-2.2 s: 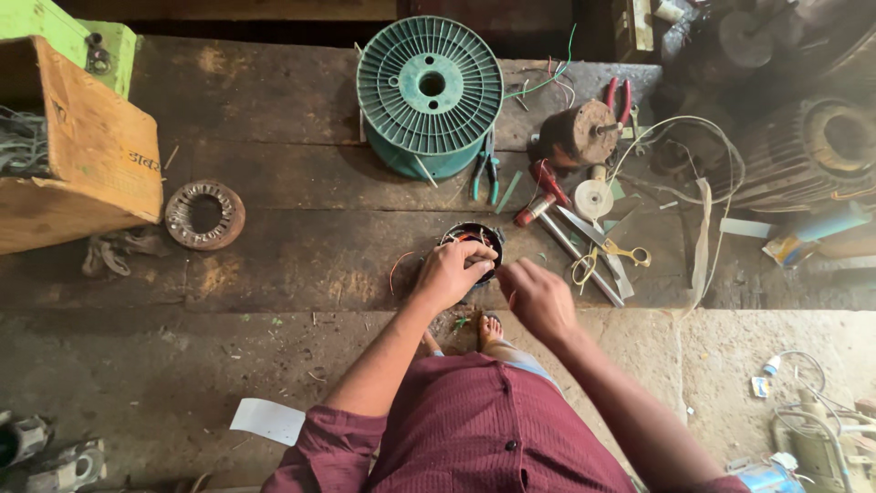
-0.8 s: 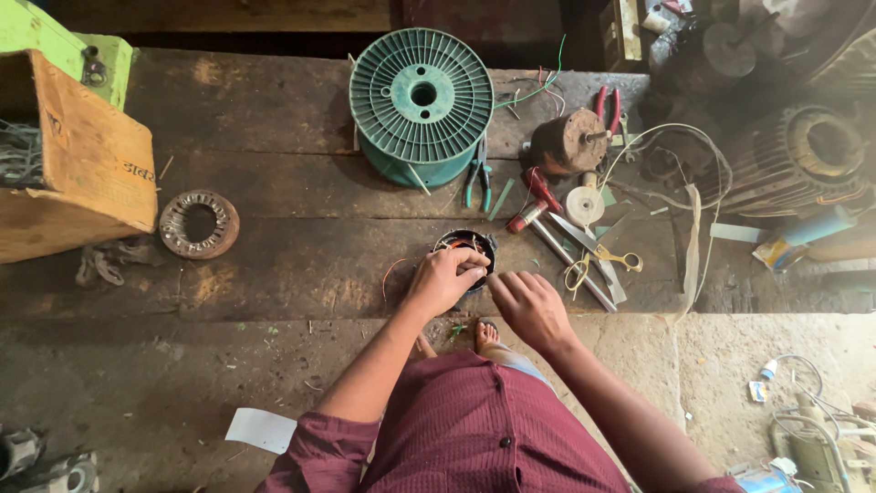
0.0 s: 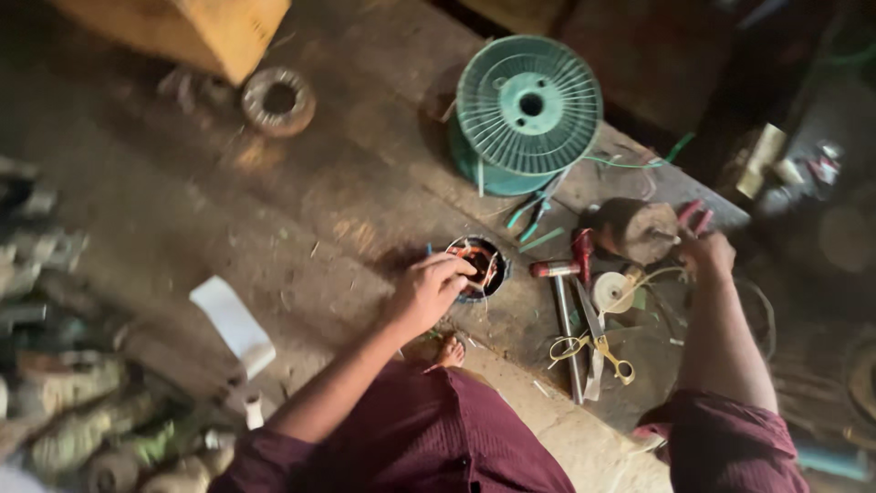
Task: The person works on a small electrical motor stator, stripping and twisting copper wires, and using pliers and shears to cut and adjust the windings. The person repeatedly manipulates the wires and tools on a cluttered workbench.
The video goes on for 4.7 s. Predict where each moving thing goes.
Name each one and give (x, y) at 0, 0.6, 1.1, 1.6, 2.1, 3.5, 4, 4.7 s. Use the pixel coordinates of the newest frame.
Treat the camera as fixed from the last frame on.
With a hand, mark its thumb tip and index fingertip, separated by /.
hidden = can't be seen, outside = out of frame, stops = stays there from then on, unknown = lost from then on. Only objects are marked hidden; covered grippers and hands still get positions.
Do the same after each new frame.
red-handled pliers: (695, 219) (824, 287) (636, 399) (587, 369) (521, 338) (516, 319) (525, 319) (559, 361)
left hand: (464, 277)/(471, 267) (456, 303)/(455, 295) (492, 271)/(478, 287) (488, 288)/(482, 290) (476, 307)/(474, 299) (461, 284)/(460, 289) (377, 291)/(380, 288) (492, 283)/(504, 276)
right hand: (676, 224)/(700, 233) (773, 303)/(784, 283) (688, 357)/(634, 300) (575, 369)/(550, 347) (524, 358)/(536, 354) (512, 329)/(514, 309) (526, 336)/(528, 322) (546, 381)/(550, 370)

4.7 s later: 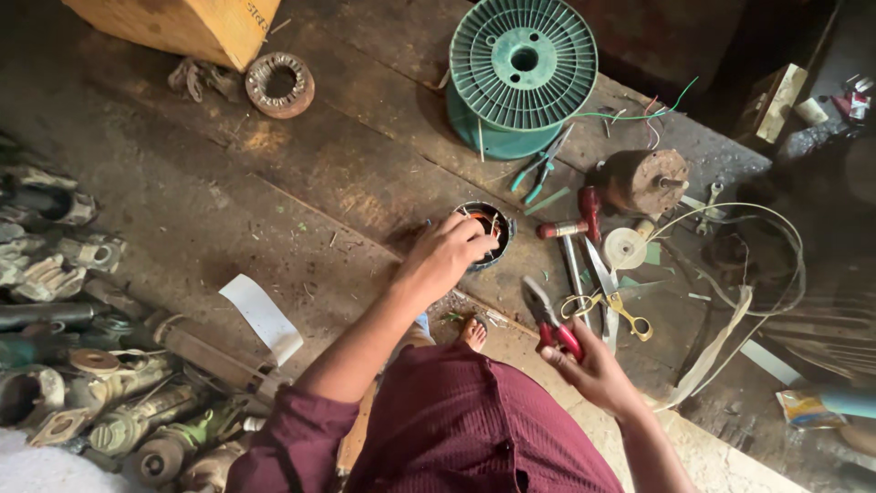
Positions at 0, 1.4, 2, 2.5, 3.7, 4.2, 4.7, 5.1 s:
red-handled pliers: (550, 323) (519, 298) (517, 319) (514, 300) (542, 286) (529, 269) (561, 257) (561, 257)
small motor stator with copper windings: (480, 233) (480, 233) (480, 233) (480, 233) (469, 240) (471, 254) (481, 237) (480, 243)
left hand: (480, 250)/(492, 243) (477, 267)/(488, 257) (475, 265)/(485, 258) (475, 266)/(487, 256) (472, 273)/(427, 234) (435, 269)/(434, 227) (469, 269)/(471, 253) (473, 274)/(470, 261)
right hand: (543, 350)/(549, 340) (522, 322)/(531, 292) (520, 312)/(507, 313) (518, 314)/(536, 312) (545, 310)/(557, 296) (532, 293)/(539, 268) (483, 272)/(482, 250) (483, 272)/(484, 261)

